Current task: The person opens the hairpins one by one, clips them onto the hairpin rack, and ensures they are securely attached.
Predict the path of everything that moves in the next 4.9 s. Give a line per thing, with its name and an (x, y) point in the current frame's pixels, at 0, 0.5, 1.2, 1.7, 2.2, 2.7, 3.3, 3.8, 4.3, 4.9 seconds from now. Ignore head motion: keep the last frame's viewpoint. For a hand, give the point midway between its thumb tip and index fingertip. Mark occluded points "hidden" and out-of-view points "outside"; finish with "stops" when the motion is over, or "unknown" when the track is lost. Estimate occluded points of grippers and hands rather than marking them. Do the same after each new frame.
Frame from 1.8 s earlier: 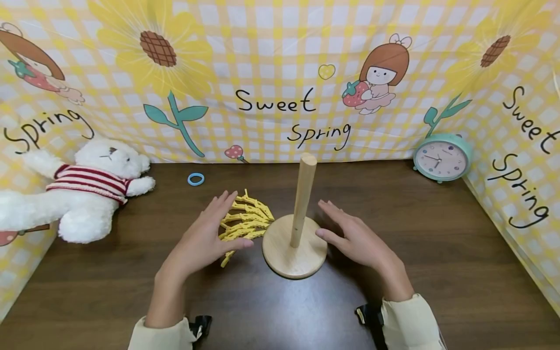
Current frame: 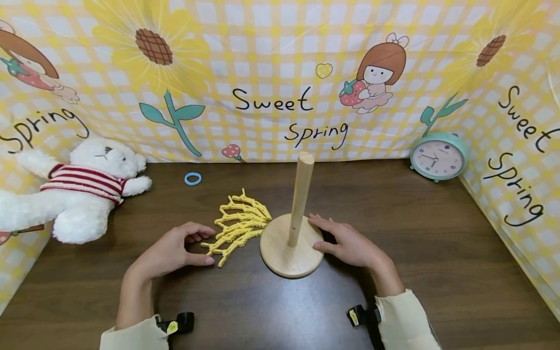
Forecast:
yellow hair clip: (235, 235) (233, 232) (231, 230) (228, 226) (235, 213) (246, 215) (254, 214) (265, 215) (276, 216) (286, 220)
left hand: (208, 243) (202, 238) (199, 233) (194, 225) (204, 212) (215, 219) (225, 227) (237, 227) (249, 229) (258, 232)

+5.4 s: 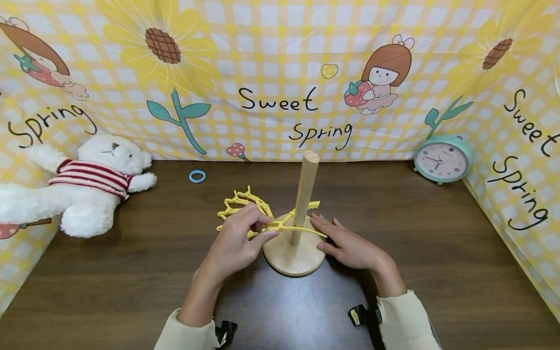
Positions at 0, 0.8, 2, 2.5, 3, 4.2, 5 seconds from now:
yellow hair clip: (241, 240) (241, 240) (241, 240) (241, 240) (241, 240) (244, 231) (244, 211)
left hand: (266, 231) (265, 232) (237, 230) (224, 242) (219, 249) (219, 240) (215, 213)

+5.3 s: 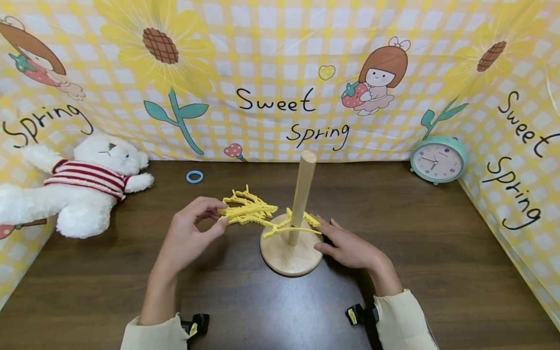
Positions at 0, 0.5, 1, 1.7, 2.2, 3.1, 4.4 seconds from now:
yellow hair clip: (250, 209) (253, 205) (256, 205) (280, 212) (289, 217) (292, 220) (291, 222)
left hand: (219, 214) (222, 210) (226, 214) (251, 223) (262, 226) (266, 229) (233, 215)

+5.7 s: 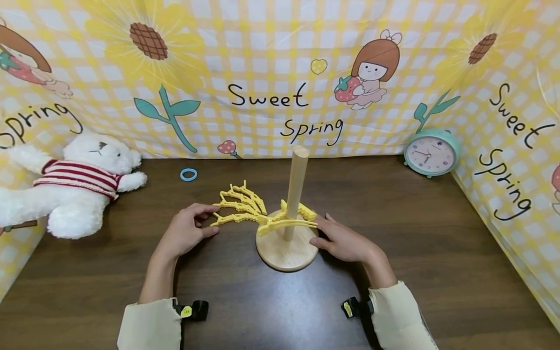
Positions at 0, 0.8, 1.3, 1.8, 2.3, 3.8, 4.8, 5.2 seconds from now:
yellow hair clip: (237, 218) (242, 204) (246, 199) (253, 201) (267, 199) (287, 212) stops
left hand: (212, 217) (214, 207) (215, 204) (219, 207) (235, 211) (259, 220) (250, 217) (238, 209)

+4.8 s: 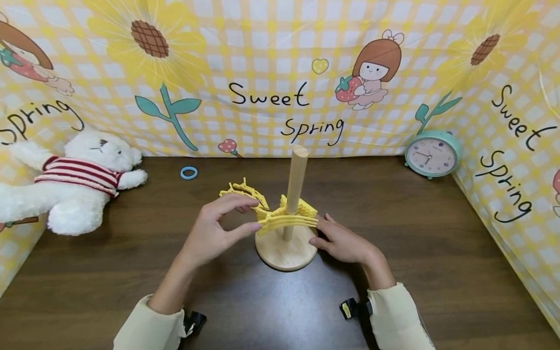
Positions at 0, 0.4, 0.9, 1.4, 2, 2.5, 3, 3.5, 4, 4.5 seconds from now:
yellow hair clip: hidden (241, 203) (241, 203) (241, 203) (241, 203) (242, 203) (244, 206) (242, 196) (254, 191) (271, 200)
left hand: (250, 217) (238, 208) (224, 198) (217, 198) (215, 199) (215, 199) (216, 198) (218, 196) (219, 197) (241, 204)

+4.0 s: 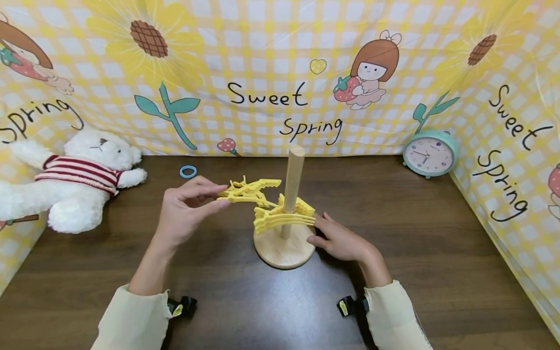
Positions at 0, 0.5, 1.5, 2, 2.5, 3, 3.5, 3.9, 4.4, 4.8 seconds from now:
yellow hair clip: (252, 190) (270, 198) (286, 207) stops
left hand: (218, 196) (239, 203) (254, 213) (255, 216) (247, 204) (238, 192) (230, 181) (227, 183) (224, 184) (222, 184)

